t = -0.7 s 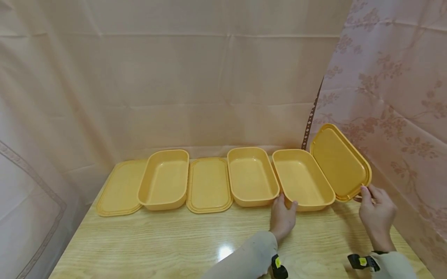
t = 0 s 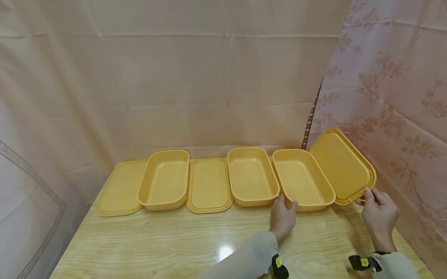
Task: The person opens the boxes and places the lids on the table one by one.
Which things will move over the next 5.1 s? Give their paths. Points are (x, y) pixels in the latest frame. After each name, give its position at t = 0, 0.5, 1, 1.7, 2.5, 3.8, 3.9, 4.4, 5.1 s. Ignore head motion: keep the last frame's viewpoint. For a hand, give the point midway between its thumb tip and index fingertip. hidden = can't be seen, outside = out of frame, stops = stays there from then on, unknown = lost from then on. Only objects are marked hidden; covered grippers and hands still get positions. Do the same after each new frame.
yellow plastic lid: (343, 167) (344, 168) (345, 172) (345, 178) (345, 182) stops
right hand: (368, 187) (367, 189) (367, 194) (367, 203) (366, 211) (363, 211) (359, 207) (349, 199) (337, 196)

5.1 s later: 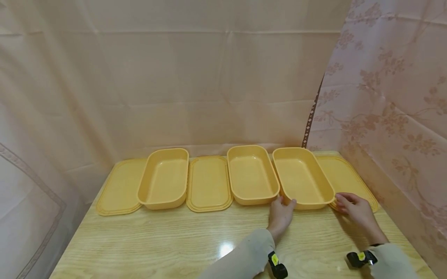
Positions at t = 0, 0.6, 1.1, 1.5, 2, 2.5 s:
right hand: (337, 195) (332, 193) (330, 192) stops

